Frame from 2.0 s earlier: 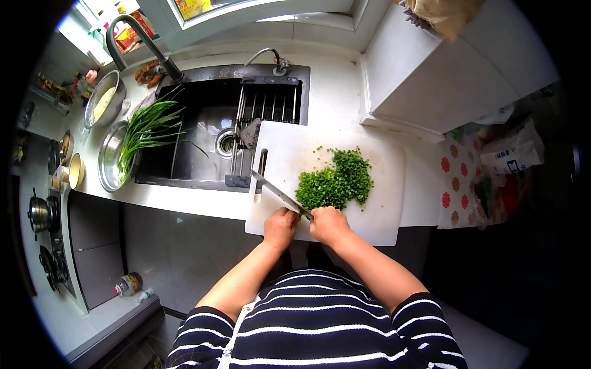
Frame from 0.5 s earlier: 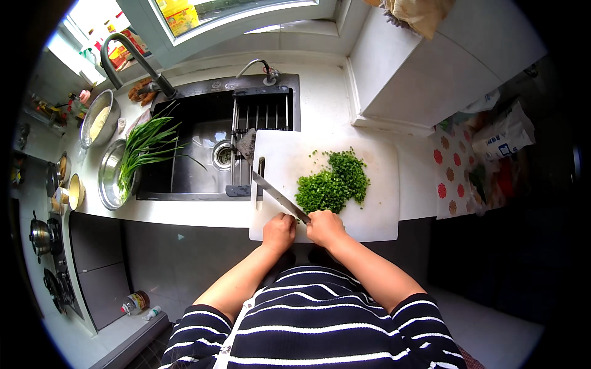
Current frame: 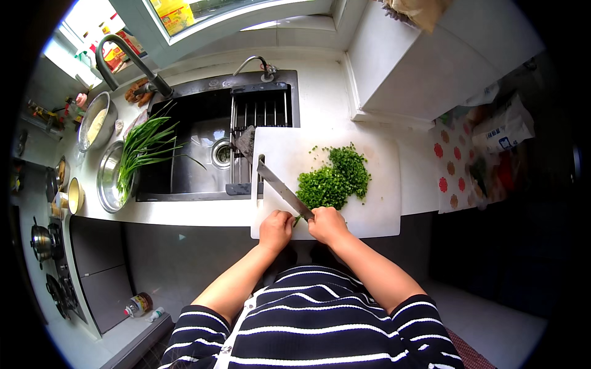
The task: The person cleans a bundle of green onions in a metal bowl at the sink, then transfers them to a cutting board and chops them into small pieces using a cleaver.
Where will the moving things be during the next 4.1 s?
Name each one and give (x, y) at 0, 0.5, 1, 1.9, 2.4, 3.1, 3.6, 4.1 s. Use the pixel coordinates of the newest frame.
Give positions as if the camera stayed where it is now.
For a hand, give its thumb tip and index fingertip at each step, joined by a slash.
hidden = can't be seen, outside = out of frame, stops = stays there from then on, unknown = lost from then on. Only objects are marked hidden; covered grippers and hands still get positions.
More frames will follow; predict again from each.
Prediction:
steel cleaver with wooden handle: (284, 191) (283, 193) (283, 194) (284, 199) (281, 196) (279, 201) stops

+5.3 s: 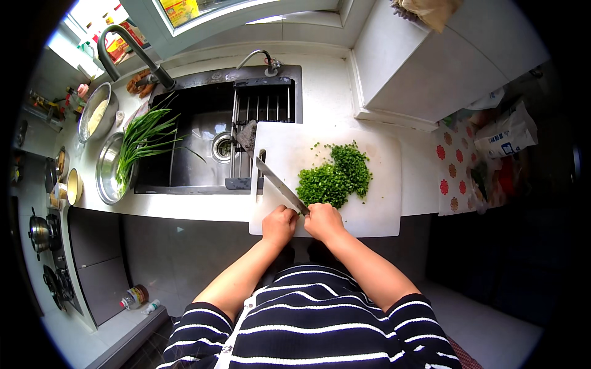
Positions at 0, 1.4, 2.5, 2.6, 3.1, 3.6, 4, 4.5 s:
steel cleaver with wooden handle: (283, 187) (316, 167) (353, 169) (351, 169) (329, 188) (338, 224) (340, 221) (337, 216)
pile of chopped green onions: (335, 178) (335, 178) (335, 178) (335, 178) (335, 178) (345, 175) stops
left hand: (296, 216)/(294, 217) (306, 201)/(304, 201) (337, 194)/(322, 187) (330, 192)/(314, 187) (282, 172)/(275, 177) (343, 208)/(319, 187) (345, 191)/(326, 177) (333, 199)/(317, 185)
right hand: (310, 216)/(310, 217) (336, 203)/(338, 204) (356, 207)/(359, 216) (356, 208)/(358, 215) (367, 206)/(367, 196) (359, 215)/(363, 215) (359, 212)/(363, 213) (367, 210)/(371, 212)

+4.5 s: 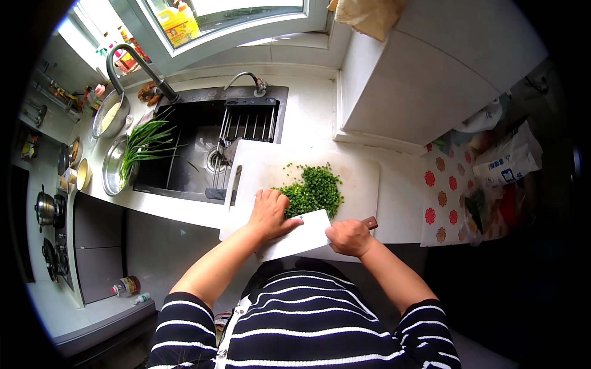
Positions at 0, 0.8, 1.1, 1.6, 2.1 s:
steel cleaver with wooden handle: (299, 235) (308, 232) (314, 234) (344, 199) (327, 185)
pile of chopped green onions: (312, 192) (309, 193) (311, 194) (302, 201) (302, 203)
left hand: (299, 218)/(284, 203) (290, 212)/(280, 205) (299, 218)/(286, 210) (274, 203)/(270, 202) (280, 218)/(273, 213)
right hand: (331, 233)/(334, 235) (344, 233)/(346, 234) (349, 234)/(351, 236) (366, 227)/(368, 222) (353, 211)/(352, 204)

